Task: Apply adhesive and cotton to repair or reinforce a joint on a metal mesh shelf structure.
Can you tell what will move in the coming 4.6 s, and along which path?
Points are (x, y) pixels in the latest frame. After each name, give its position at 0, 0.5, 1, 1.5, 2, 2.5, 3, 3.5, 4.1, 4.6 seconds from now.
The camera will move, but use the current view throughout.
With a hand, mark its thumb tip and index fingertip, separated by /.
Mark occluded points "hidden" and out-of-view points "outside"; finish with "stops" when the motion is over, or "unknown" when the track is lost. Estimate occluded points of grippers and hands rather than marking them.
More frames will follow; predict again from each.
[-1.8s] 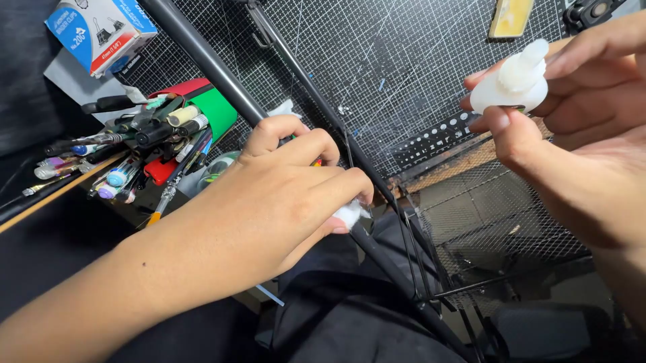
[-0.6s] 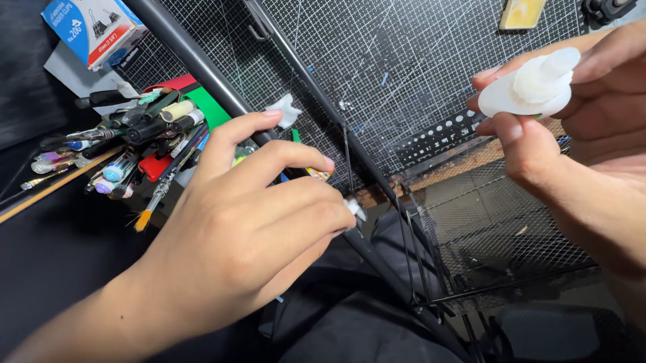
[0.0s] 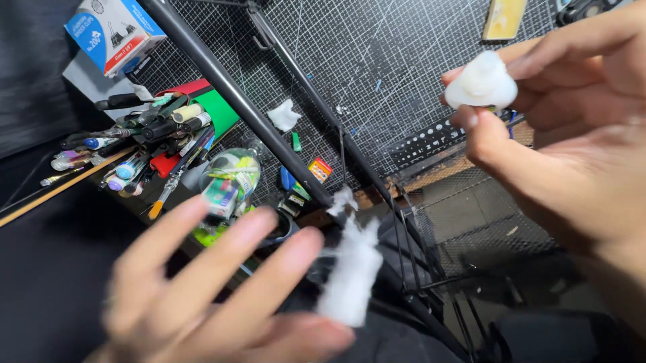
small white glue bottle: (481, 86) (508, 45) (519, 38) (513, 34) (509, 38) (521, 41) (483, 56) (393, 39) (374, 41) (374, 41)
white cotton wad: (349, 277) (278, 255) (312, 245) (309, 241) (318, 218) (291, 217) (296, 239) (288, 259) (268, 357) outside
left hand: (341, 320)/(355, 307) (272, 236)/(152, 193) (318, 237)/(169, 168) (318, 242)/(263, 173) (328, 219)/(290, 139) (302, 223)/(278, 190) (300, 244)/(284, 244) (293, 268)/(277, 247) outside/(269, 237) outside/(311, 304)
right hand: (470, 105)/(519, 74) (496, 71)/(560, 39) (508, 67)/(575, 35) (518, 70)/(559, 38) (506, 71)/(565, 38) (517, 78)/(563, 49) (462, 81)/(474, 54) (381, 53)/(380, 33) (425, 24)/outside (335, 310)/(327, 294)

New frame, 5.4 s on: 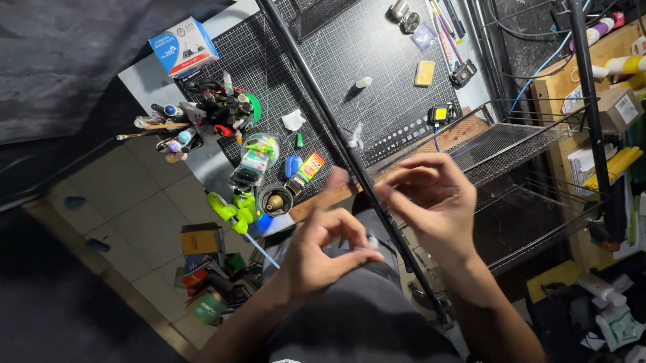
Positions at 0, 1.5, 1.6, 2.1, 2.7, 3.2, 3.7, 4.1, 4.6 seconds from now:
white cotton wad: (371, 244) (370, 228) (372, 223) (370, 132) (356, 136) (394, 122) (407, 127) (385, 135) (406, 135)
left hand: (375, 260)/(336, 170) (374, 238)/(341, 166) (376, 232)/(342, 163) (337, 152)/(316, 124) (347, 141)/(338, 118) (335, 133)/(333, 109) (354, 146)/(357, 126) (351, 124)/(343, 104) (359, 132)/(342, 98)
right hand: (387, 191)/(402, 160) (380, 245)/(378, 223) (380, 240)/(379, 221) (378, 136)/(377, 130) (365, 143)/(363, 131) (402, 126)/(401, 124) (415, 127)/(415, 125) (396, 136)/(395, 129) (410, 140)/(413, 130)

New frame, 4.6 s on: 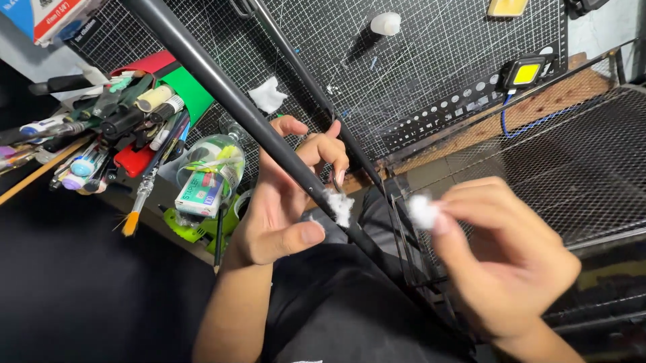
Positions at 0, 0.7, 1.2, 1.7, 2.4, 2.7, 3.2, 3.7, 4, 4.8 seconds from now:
white cotton wad: (422, 212) (398, 218) (343, 239) (353, 229) (357, 225) (334, 228) (343, 224) (336, 221) (335, 219) (338, 213)
left hand: (319, 236)/(305, 122) (337, 234)/(310, 146) (297, 243)/(301, 132) (329, 222)/(298, 139) (326, 225)/(299, 138) (325, 221)/(296, 134) (327, 224)/(297, 135) (328, 222)/(298, 133) (326, 219)/(298, 133) (324, 223)/(305, 124)
right hand: (429, 222)/(438, 208) (421, 213)/(429, 194) (358, 258)/(355, 234) (365, 244)/(369, 220) (375, 246)/(374, 224) (351, 248)/(342, 223) (361, 238)/(362, 226) (351, 236)/(348, 219) (353, 234)/(348, 217) (359, 228)/(357, 211)

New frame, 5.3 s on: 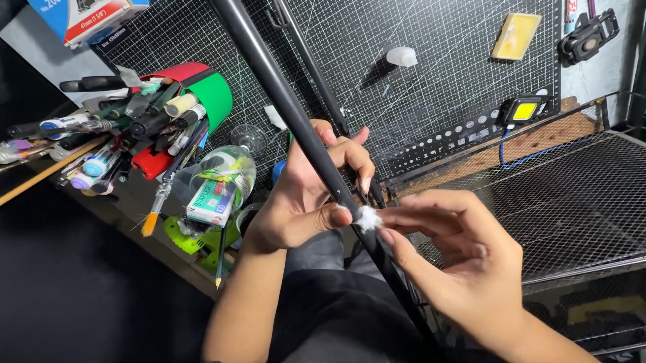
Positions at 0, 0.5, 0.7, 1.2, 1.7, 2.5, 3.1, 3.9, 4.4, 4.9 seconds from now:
small white glue bottle: (402, 56) (402, 56) (402, 56) (402, 56) (402, 56) (401, 61) (432, 194) (448, 208) (440, 204) (444, 216)
left hand: (353, 222)/(337, 144) (357, 222)/(337, 146) (358, 219)/(339, 145) (365, 215)/(343, 144) (351, 217)/(334, 146) (343, 229)/(326, 112) (359, 222)/(341, 154) (347, 218)/(336, 118) (350, 222)/(330, 149) (350, 220)/(335, 131)
right hand: (394, 237)/(408, 203) (459, 236)/(461, 185) (397, 273)/(371, 216) (418, 266)/(384, 227) (471, 142)/(448, 91) (402, 85)/(408, 50) (439, 215)/(439, 173) (465, 219)/(454, 175) (464, 218)/(466, 174) (470, 226)/(469, 195)

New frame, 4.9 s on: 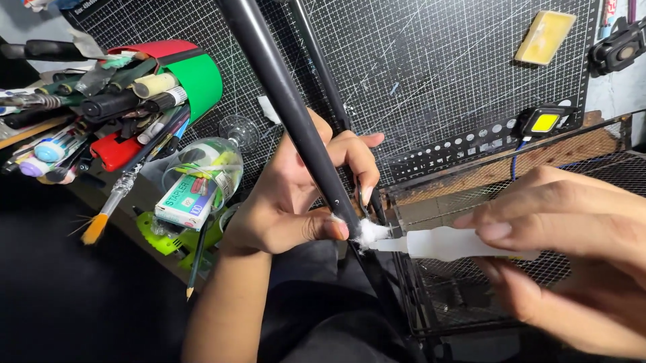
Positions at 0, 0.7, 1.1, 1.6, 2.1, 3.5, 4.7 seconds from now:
small white glue bottle: (454, 243) (469, 238) (454, 247) (454, 255) (449, 247) (451, 249) (460, 252)
left hand: (349, 240)/(340, 133) (348, 238)/(337, 116) (347, 241)/(339, 127) (348, 241)/(340, 128) (345, 242)/(337, 129) (356, 240)/(330, 159) (350, 234)/(328, 141)
right hand: (483, 258)/(489, 226) (508, 265)/(519, 226) (492, 281)/(494, 238) (483, 281)/(492, 251) (485, 276)/(491, 244) (474, 290)/(475, 243) (481, 278)/(493, 237)

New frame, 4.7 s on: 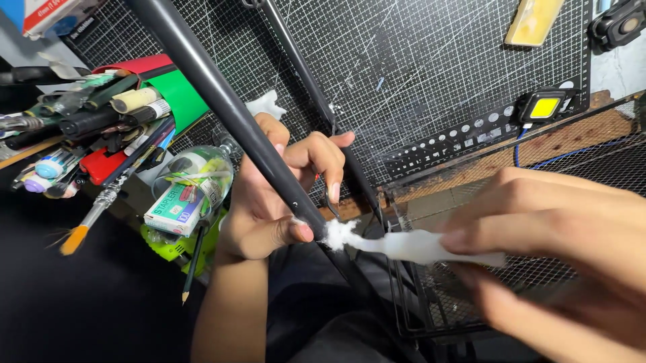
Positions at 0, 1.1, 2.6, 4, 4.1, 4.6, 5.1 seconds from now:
small white glue bottle: (426, 247) (403, 207) (381, 212) (408, 238) (392, 239) (382, 246) (378, 236)
left hand: (313, 233)/(296, 142) (308, 229)/(283, 73) (306, 225)/(295, 160) (307, 239)/(297, 112) (307, 239)/(297, 114) (294, 234)/(278, 154) (302, 235)/(282, 151)
right hand: (456, 273)/(457, 230) (444, 227)/(424, 184) (420, 235)/(396, 200) (425, 268)/(422, 225) (408, 268)/(404, 226) (409, 280)/(402, 239) (401, 261)/(391, 225)

